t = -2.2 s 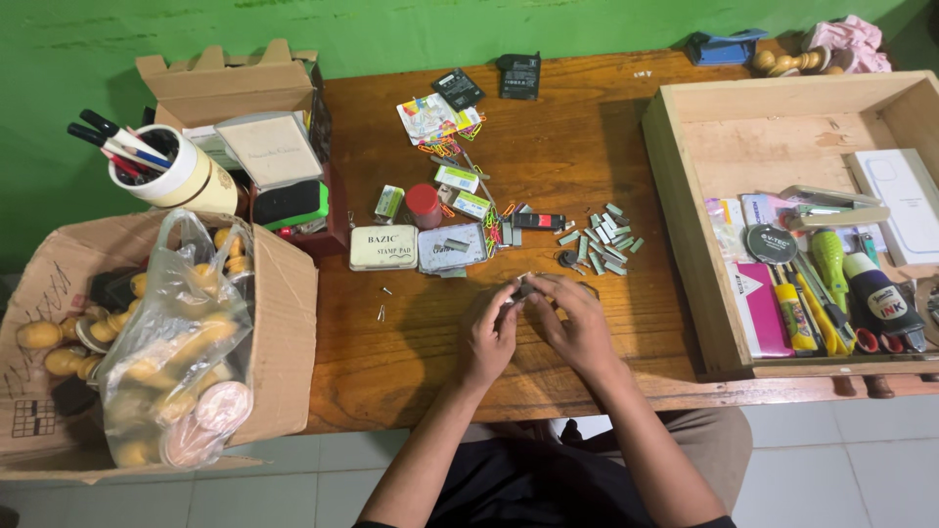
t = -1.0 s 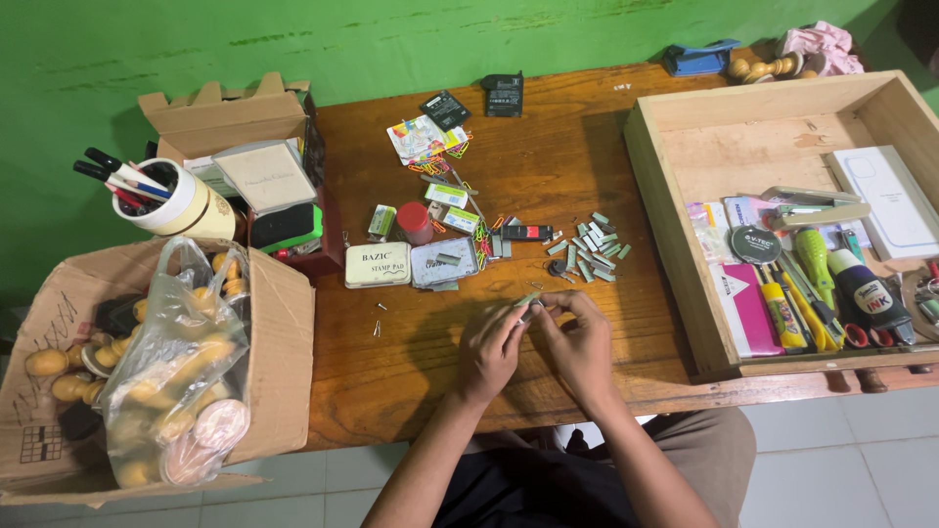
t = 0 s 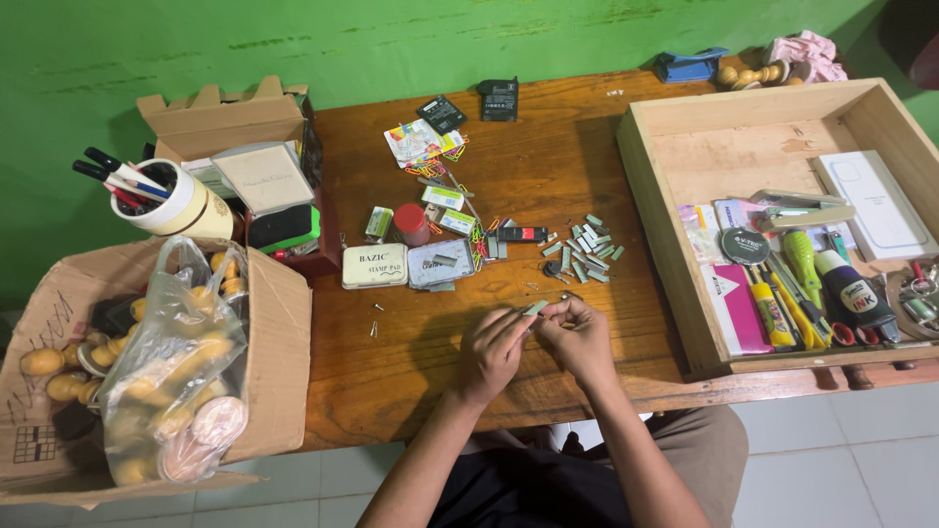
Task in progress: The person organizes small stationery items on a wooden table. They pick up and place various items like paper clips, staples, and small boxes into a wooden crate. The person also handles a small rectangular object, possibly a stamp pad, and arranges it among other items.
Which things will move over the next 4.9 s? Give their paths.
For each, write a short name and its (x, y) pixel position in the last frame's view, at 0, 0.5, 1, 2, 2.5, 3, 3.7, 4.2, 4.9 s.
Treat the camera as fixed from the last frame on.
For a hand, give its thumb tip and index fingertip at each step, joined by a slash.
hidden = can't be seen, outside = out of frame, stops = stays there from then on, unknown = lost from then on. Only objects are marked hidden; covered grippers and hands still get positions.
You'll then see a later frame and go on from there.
small cardboard staple box: (533, 312) (535, 312) (536, 313) (524, 308) (521, 313) (520, 323) (519, 321) (507, 307) (496, 304)
left hand: (527, 326)/(533, 311) (530, 326)/(535, 313) (527, 324)/(536, 313) (516, 323)/(523, 305) (511, 324)/(515, 293) (520, 329)/(518, 311) (517, 329)/(518, 312) (512, 319)/(506, 309) (508, 313)/(493, 293)
right hand: (541, 318)/(544, 317) (538, 318)/(538, 311) (539, 315)/(539, 317) (529, 323)/(522, 342) (531, 329)/(520, 334) (531, 350)/(522, 340) (520, 339)/(535, 339) (536, 312)/(539, 294) (500, 262)/(503, 251)

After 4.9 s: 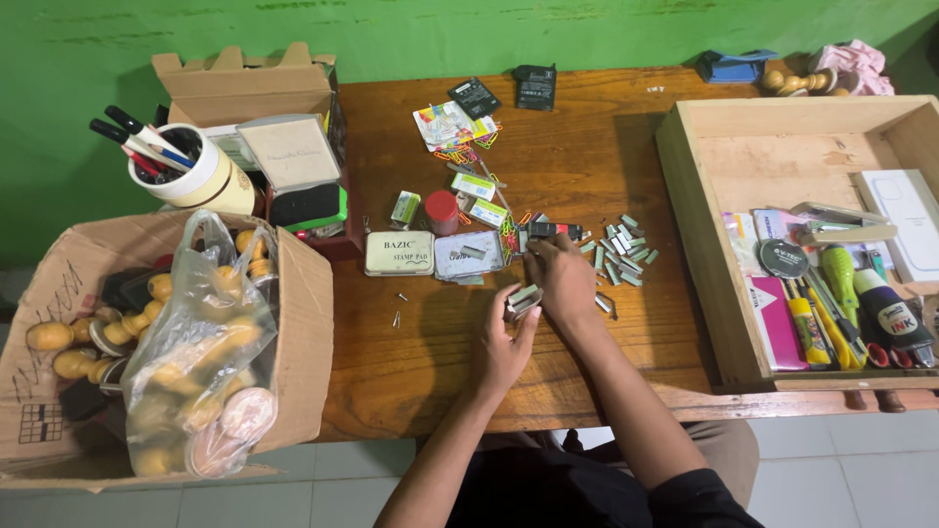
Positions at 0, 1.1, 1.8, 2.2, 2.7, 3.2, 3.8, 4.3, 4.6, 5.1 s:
small cardboard staple box: (524, 299) (566, 298) (568, 305) (532, 298) (532, 296) (542, 293) (561, 298) (571, 304) stops
strip of metal staples: (528, 249) (573, 291) (583, 304) (580, 299) (548, 301) (560, 298) (578, 304) hidden hidden hidden
left hand: (536, 310)/(520, 288) (582, 304)/(567, 289) (578, 315)/(575, 301) (547, 309)/(538, 298) (531, 308)/(531, 298) (545, 310)/(543, 298) (566, 314)/(563, 297) (580, 322)/(577, 297) stops
right hand: (529, 256)/(531, 245) (579, 305)/(576, 292) (579, 313)/(580, 300) (591, 295)/(588, 289) (559, 295)/(559, 285) (570, 292)/(573, 280) (581, 305)/(581, 295) (588, 310)/(594, 301) (593, 316)/(599, 306) (585, 314)/(590, 312)

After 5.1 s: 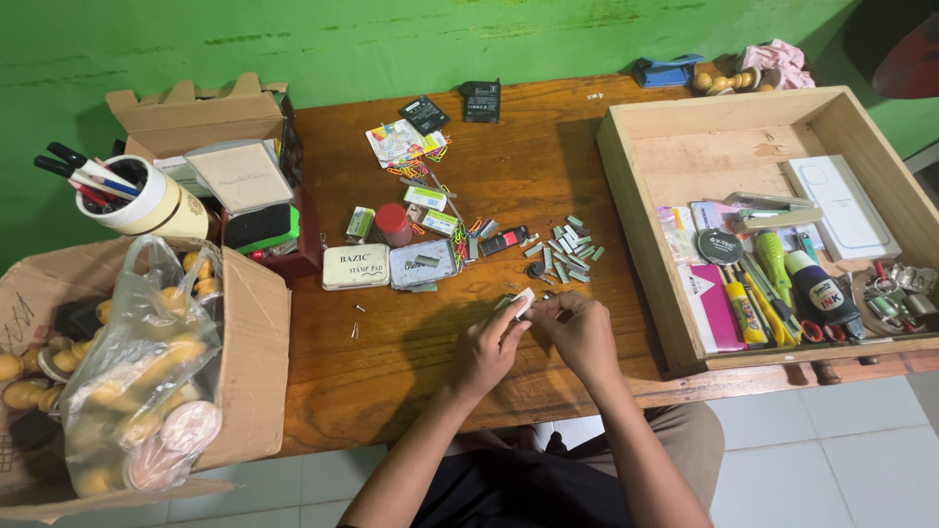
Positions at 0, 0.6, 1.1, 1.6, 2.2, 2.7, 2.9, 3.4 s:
small cardboard staple box: (519, 307) (516, 300) (513, 301) (511, 303) (480, 296) (486, 305) (485, 305) (475, 298)
left hand: (527, 322)/(522, 297) (516, 321)/(520, 291) (507, 321)/(517, 292) (500, 319)/(513, 292) (481, 313)/(474, 288) (488, 322)/(481, 301) (494, 321)/(483, 300) (431, 293)/(451, 278)
right hand: (534, 314)/(540, 312) (530, 310)/(531, 306) (518, 314)/(517, 321) (512, 313)/(518, 320) (510, 280)/(513, 277) (483, 265)/(461, 247) (479, 266)/(459, 253) (481, 271)/(471, 258)

